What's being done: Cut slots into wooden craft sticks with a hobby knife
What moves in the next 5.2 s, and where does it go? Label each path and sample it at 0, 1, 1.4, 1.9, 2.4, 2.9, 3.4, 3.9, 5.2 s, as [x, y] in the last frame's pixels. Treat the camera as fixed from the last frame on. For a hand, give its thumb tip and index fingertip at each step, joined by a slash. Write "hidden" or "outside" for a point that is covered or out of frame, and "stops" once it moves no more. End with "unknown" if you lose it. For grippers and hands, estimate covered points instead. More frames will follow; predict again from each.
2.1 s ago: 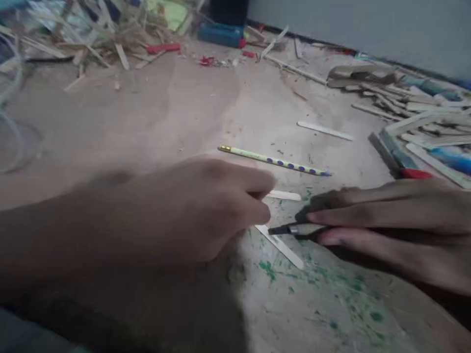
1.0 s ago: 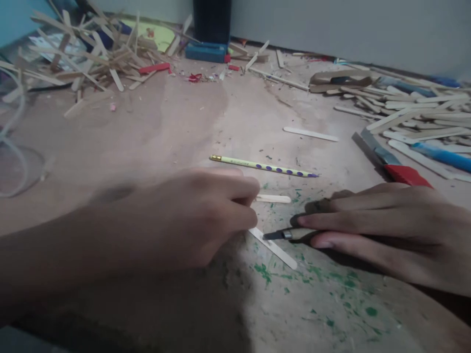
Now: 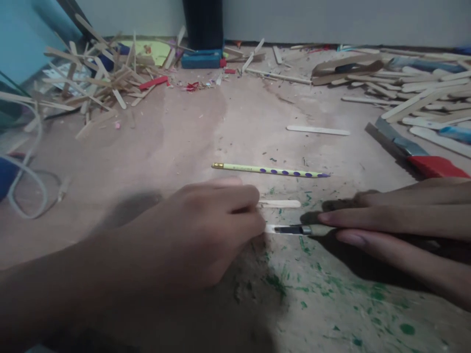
hobby knife with olive handle: [322, 230] [309, 198] [303, 198] [271, 182] stops
slotted wooden craft stick: [274, 229] [273, 229] [268, 224] [257, 202] [248, 200] [241, 193] [244, 180] [239, 183] [244, 159]
slotted wooden craft stick: [274, 204] [274, 204] [274, 204] [274, 204] [274, 204] [274, 204] [274, 204] [274, 204] [242, 193]
plain wooden craft stick: [318, 130] [318, 130] [318, 130] [301, 130] [291, 170] [285, 196] [292, 197] [285, 194] [318, 154]
left hand: [240, 221]/[241, 248] [234, 218]/[233, 242] [241, 219]/[239, 230] [210, 205]/[219, 222] [214, 199]/[223, 210] [212, 202]/[214, 213] [231, 190]/[226, 199] [228, 193]/[229, 201] [220, 178]/[216, 185]
right hand: [337, 226]/[308, 238] [329, 193]/[309, 199] [329, 169]/[308, 180] [292, 132]/[298, 112] [280, 176]/[283, 160] [297, 215]/[276, 205] [329, 215]/[292, 209] [321, 209]/[294, 208] [273, 203]/[253, 200]

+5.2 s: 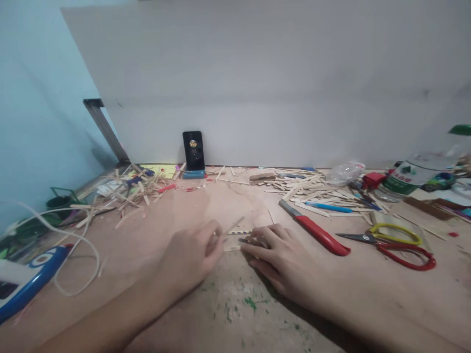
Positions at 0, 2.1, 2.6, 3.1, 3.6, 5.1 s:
slotted wooden craft stick: [231, 228] hidden hidden hidden hidden [237, 238]
slotted wooden craft stick: [233, 249] hidden [257, 241] [259, 250] [262, 263] [280, 225]
left hand: [220, 241]/[218, 246] [247, 265]/[230, 281] [240, 263]/[229, 284] [224, 257]/[230, 270] [229, 261]/[230, 275] [233, 244]/[235, 260]

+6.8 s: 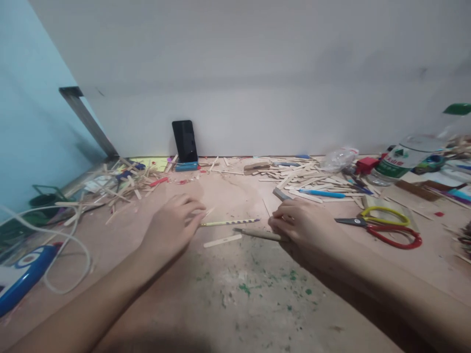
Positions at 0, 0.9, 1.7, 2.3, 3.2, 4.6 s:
hobby knife with olive handle: [261, 234] [261, 234] [272, 219] [281, 233] [274, 247] [272, 248]
plain wooden craft stick: [269, 211] [251, 263] [243, 256] [245, 259] [252, 261] [249, 258]
left hand: [201, 211]/[205, 214] [229, 247]/[236, 256] [222, 250]/[235, 263] [234, 262]/[229, 283] [223, 257]/[234, 276] [230, 251]/[232, 272]
right hand: [267, 228]/[267, 215] [269, 259]/[263, 270] [271, 222]/[255, 216] [250, 234]/[261, 242] [253, 246]/[257, 251] [250, 249]/[256, 255]

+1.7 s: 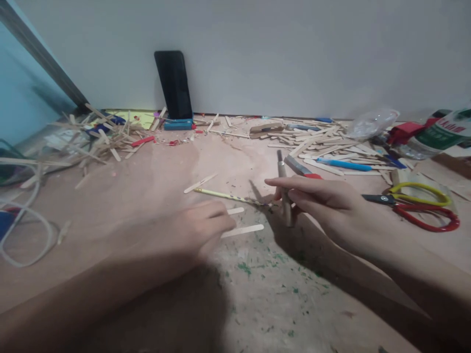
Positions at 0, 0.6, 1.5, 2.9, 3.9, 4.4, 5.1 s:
hobby knife with olive handle: [284, 190] [309, 211] [287, 228] [283, 229] [291, 233] stops
plain wooden craft stick: [239, 231] [240, 236] [240, 242] [238, 239] [241, 240] stops
left hand: [215, 225]/[230, 238] [228, 239]/[221, 260] [216, 231]/[228, 252] [224, 226]/[225, 247] [231, 224]/[233, 245] [228, 222]/[235, 242] [228, 221]/[234, 242]
right hand: [279, 194]/[258, 186] [254, 209]/[265, 218] [255, 223]/[257, 227] [249, 225]/[256, 231] [250, 225]/[258, 234] [253, 227]/[262, 236] [257, 226]/[264, 239]

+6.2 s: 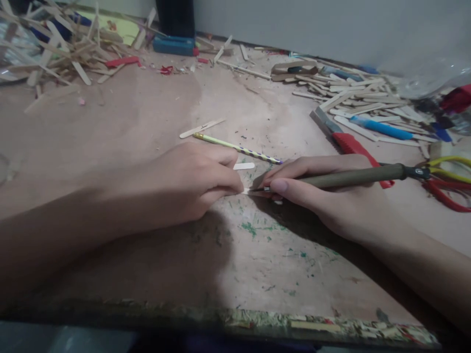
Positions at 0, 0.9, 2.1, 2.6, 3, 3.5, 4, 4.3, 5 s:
hobby knife with olive handle: [331, 180] [334, 185] [334, 183] [332, 192] [329, 186] [321, 190] [323, 191] [324, 201] [325, 197]
plain wooden craft stick: [247, 191] [248, 190] [248, 190] [246, 194] [247, 203] [243, 211] [244, 210] [244, 211] [244, 205]
left hand: [227, 176]/[229, 202] [229, 177]/[230, 200] [232, 177]/[230, 200] [226, 188]/[221, 210] [227, 210]/[218, 236] [240, 206]/[250, 189] [240, 219]/[264, 186] [244, 224]/[262, 187] [245, 229]/[236, 198]
right hand: [261, 183]/[263, 192] [262, 183]/[266, 198] [264, 180]/[267, 196] [264, 186]/[265, 207] [263, 191]/[263, 207] [263, 191]/[264, 212] [264, 195]/[264, 211] [261, 200]/[258, 219] [259, 197]/[264, 217]

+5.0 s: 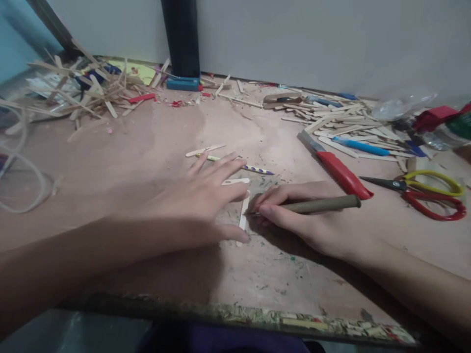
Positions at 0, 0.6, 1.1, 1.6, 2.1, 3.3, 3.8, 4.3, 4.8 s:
right hand: [254, 207]/[258, 225] [254, 203]/[257, 213] [255, 204]/[254, 215] [255, 205]/[253, 216] [255, 207]/[253, 217] [252, 209]/[252, 220] [251, 209]/[249, 219] [252, 210]/[250, 219] [253, 210]/[254, 225]

